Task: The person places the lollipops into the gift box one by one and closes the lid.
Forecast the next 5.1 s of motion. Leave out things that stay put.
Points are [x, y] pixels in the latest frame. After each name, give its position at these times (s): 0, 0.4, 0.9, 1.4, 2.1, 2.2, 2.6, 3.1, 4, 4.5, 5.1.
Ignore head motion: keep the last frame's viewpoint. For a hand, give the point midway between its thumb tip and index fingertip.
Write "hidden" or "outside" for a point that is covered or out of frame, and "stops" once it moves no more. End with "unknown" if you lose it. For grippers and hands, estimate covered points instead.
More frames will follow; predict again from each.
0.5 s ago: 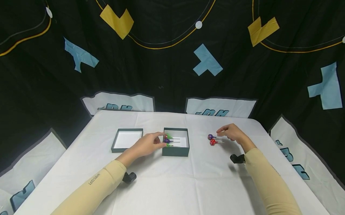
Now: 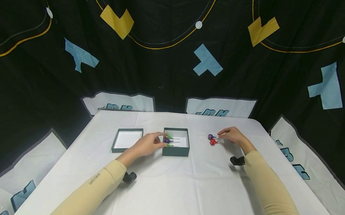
purple lollipop: [211, 137] [211, 137] [211, 137] [212, 137] [212, 137] [212, 137] [212, 137] [212, 136] [208, 131] [205, 128] [200, 127]
right hand: [214, 135] [214, 136] [215, 137] [215, 138] [215, 138] [215, 138] [215, 138] [216, 138] [213, 133] [210, 129] [205, 127]

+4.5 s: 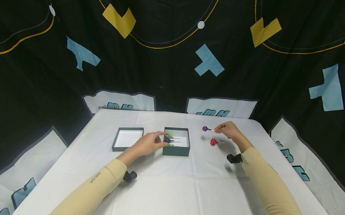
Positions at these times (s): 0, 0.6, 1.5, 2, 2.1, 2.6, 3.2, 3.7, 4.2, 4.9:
purple lollipop: [206, 128] [201, 127] [191, 126] [186, 126] [184, 127] [180, 130] [175, 134] [173, 137] stops
right hand: [210, 130] [205, 127] [197, 125] [190, 125] [189, 125] [184, 128] [179, 129] [178, 131] [178, 131] [176, 134]

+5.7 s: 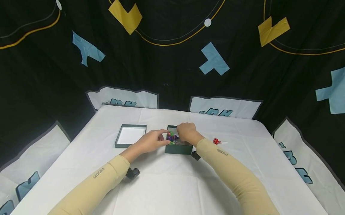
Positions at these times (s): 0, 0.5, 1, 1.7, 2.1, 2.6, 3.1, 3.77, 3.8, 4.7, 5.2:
right hand: [178, 135] [177, 135] [175, 139] [175, 137] [175, 138] [175, 137] [180, 135] [192, 132] [193, 132] [206, 131] [212, 134]

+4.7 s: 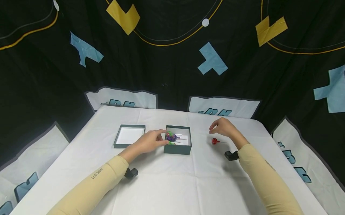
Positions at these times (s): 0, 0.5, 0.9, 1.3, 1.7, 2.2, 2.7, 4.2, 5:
red lollipop: [215, 141] [215, 141] [215, 141] [215, 141] [215, 141] [216, 141] [215, 140] [205, 131] [193, 129]
right hand: [205, 131] [210, 134] [213, 137] [214, 140] [216, 141] [217, 141] [217, 141] [209, 131] [198, 128]

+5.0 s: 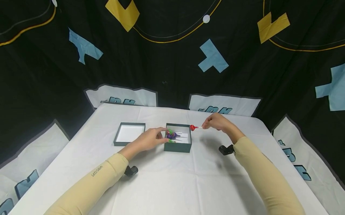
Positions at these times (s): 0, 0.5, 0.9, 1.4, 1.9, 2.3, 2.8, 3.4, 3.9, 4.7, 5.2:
red lollipop: [194, 127] [185, 129] [180, 131] [177, 135] [175, 137] [175, 138] stops
right hand: [198, 127] [190, 127] [185, 128] [180, 129] [178, 130] [178, 131] [178, 133] [178, 136] [176, 137] [168, 130] [148, 131]

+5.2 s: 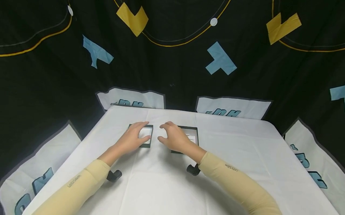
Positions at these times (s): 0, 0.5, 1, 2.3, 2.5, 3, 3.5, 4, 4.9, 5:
dark green gift box lid: [143, 134] [143, 134] [139, 136] [138, 136] [138, 135] [142, 129] [148, 125] [157, 123] [177, 119] [179, 119]
left hand: [145, 129] [133, 133] [130, 137] [124, 138] [123, 137] [127, 133] [134, 128] [142, 124] [158, 115] [159, 114]
right hand: [156, 132] [143, 138] [143, 140] [145, 138] [145, 136] [149, 131] [157, 127] [165, 122] [183, 117] [185, 116]

